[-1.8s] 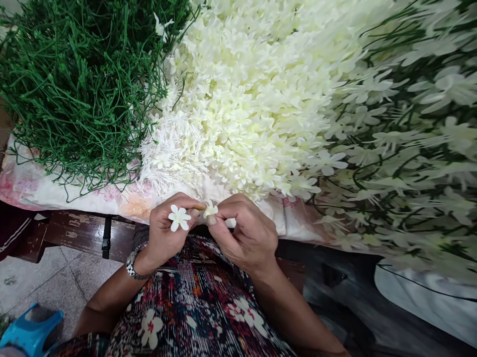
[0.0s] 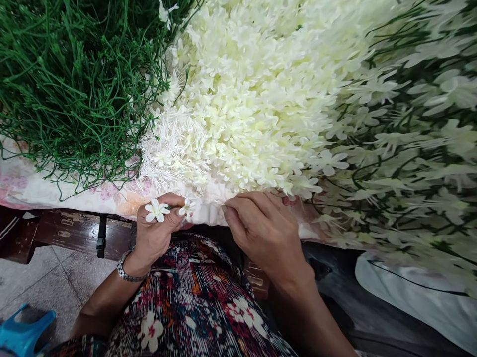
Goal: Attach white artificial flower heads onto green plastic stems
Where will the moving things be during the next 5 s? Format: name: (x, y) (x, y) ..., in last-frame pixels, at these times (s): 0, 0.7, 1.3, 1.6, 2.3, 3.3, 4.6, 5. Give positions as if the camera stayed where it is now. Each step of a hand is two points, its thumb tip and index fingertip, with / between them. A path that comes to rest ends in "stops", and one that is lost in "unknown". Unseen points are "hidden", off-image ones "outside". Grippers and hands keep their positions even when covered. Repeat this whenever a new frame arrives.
green stem with white flower: (157, 211) (173, 228) (172, 227) (171, 224) (178, 233) (196, 240) (188, 227) (184, 222)
white flower head: (187, 209) (197, 219) (197, 223) (200, 224) (209, 229) (206, 226) (199, 217) (201, 214)
left hand: (186, 210)/(187, 205) (197, 222)/(205, 213) (199, 226)/(204, 221) (198, 225)/(195, 220) (194, 223)/(210, 221) (190, 229)/(204, 224) (185, 223)/(202, 221) (189, 219)/(198, 221)
right hand: (229, 209)/(226, 212) (210, 226)/(206, 228) (207, 225)/(201, 210) (207, 226)/(203, 222) (216, 231)/(213, 228) (215, 230)/(209, 228) (207, 221)/(204, 216) (205, 221)/(204, 218)

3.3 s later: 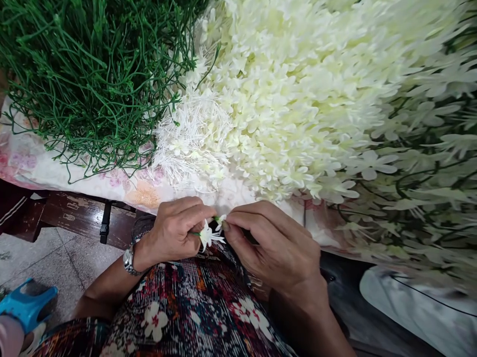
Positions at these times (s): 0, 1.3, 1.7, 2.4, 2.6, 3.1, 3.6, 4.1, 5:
green stem with white flower: (208, 234) (201, 220) (197, 215) (201, 218) (202, 216) (195, 213) (195, 227) (190, 218) (188, 206)
white flower head: (221, 221) (214, 211) (217, 208) (213, 207) (212, 203) (211, 205) (213, 211) (216, 212) (208, 206)
left hand: (203, 222)/(218, 218) (197, 216)/(218, 215) (202, 213)/(213, 215) (193, 216)/(212, 211) (192, 215)/(210, 211) (197, 211)/(211, 212) (197, 217)/(213, 211) (209, 214)/(213, 215) (206, 205)/(207, 212)
right hand: (230, 226)/(224, 223) (222, 216)/(221, 210) (220, 215)/(222, 212) (220, 213)/(214, 212) (217, 211)/(212, 211) (220, 213)/(215, 209) (222, 215)/(217, 216) (222, 216)/(220, 215) (214, 210)/(209, 209)

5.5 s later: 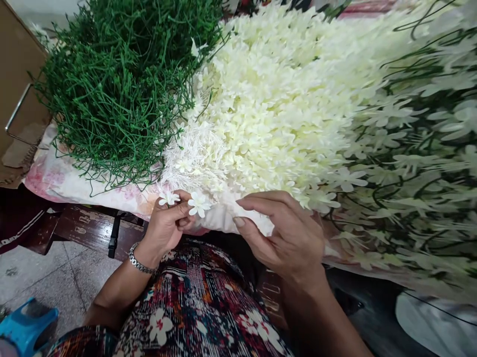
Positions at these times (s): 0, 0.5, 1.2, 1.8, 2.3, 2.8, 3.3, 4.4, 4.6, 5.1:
green stem with white flower: (171, 199) (184, 209) (190, 213) hidden hidden hidden hidden hidden hidden hidden
white flower head: (199, 204) (209, 214) (221, 208) hidden hidden hidden hidden hidden hidden hidden
white flower head: hidden hidden hidden hidden hidden hidden (198, 215) (205, 208) (198, 210) (198, 206)
left hand: (196, 205)/(185, 204) (209, 211)/(200, 216) (217, 220)/(216, 203) (209, 218)/(218, 205) (174, 199)/(183, 192) (180, 202)/(189, 194) (191, 213)/(194, 211) (180, 205)/(183, 205) (185, 204)/(185, 205) (190, 214)/(198, 208)
right hand: (236, 219)/(236, 205) (222, 219)/(214, 216) (232, 215)/(224, 214) unknown

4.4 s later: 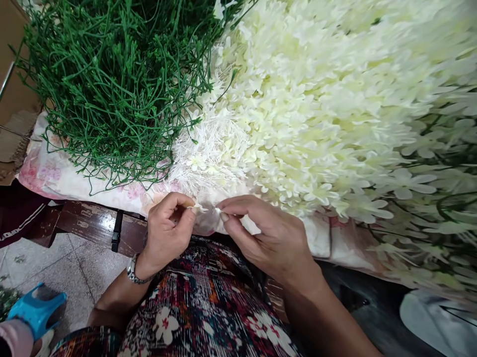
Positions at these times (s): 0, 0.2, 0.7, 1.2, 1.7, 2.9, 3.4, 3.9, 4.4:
white flower head: (223, 215) (213, 217) (213, 211) (217, 221) (217, 225) (218, 224) (241, 242) (240, 235) (242, 231)
forked green plastic stem: hidden hidden hidden hidden hidden (72, 210) (204, 241) (213, 242) (228, 223)
left hand: (192, 209)/(195, 209) (197, 208)/(197, 209) (203, 220)/(214, 215) (207, 227)/(214, 214) (214, 224)/(217, 229) (75, 223)/(76, 222) (195, 237)/(201, 239) (200, 239)/(212, 237) (216, 235)/(238, 225)
right hand: (227, 217)/(220, 216) (221, 220)/(216, 221) (223, 215)/(219, 216) (224, 223)/(221, 222) (222, 230)/(217, 226) (223, 226)/(218, 226) (247, 240)/(244, 240) (247, 237)/(245, 236) (249, 237)/(248, 234)

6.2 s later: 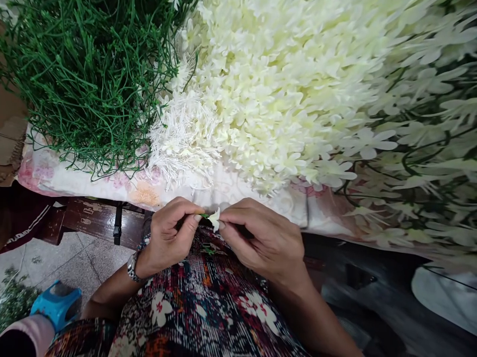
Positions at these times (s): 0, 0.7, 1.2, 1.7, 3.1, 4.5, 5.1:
white flower head: (215, 219) (211, 213) (212, 212) (210, 212) (203, 211) (207, 213) (202, 212)
forked green plastic stem: (203, 222) (205, 217) (204, 215) (205, 215) (197, 211) (201, 213) (196, 211)
right hand: (222, 225)/(216, 222) (218, 218)/(209, 215) (218, 216)/(210, 213) (217, 217)/(207, 212) (210, 216)/(207, 215) (211, 217)/(209, 216) (211, 218)/(205, 213)

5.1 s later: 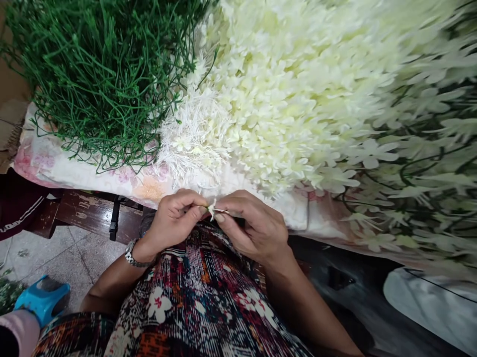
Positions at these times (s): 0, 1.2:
left hand: (209, 207)/(211, 216) (200, 204)/(205, 209)
right hand: (221, 216)/(217, 210) (216, 205)/(213, 206)

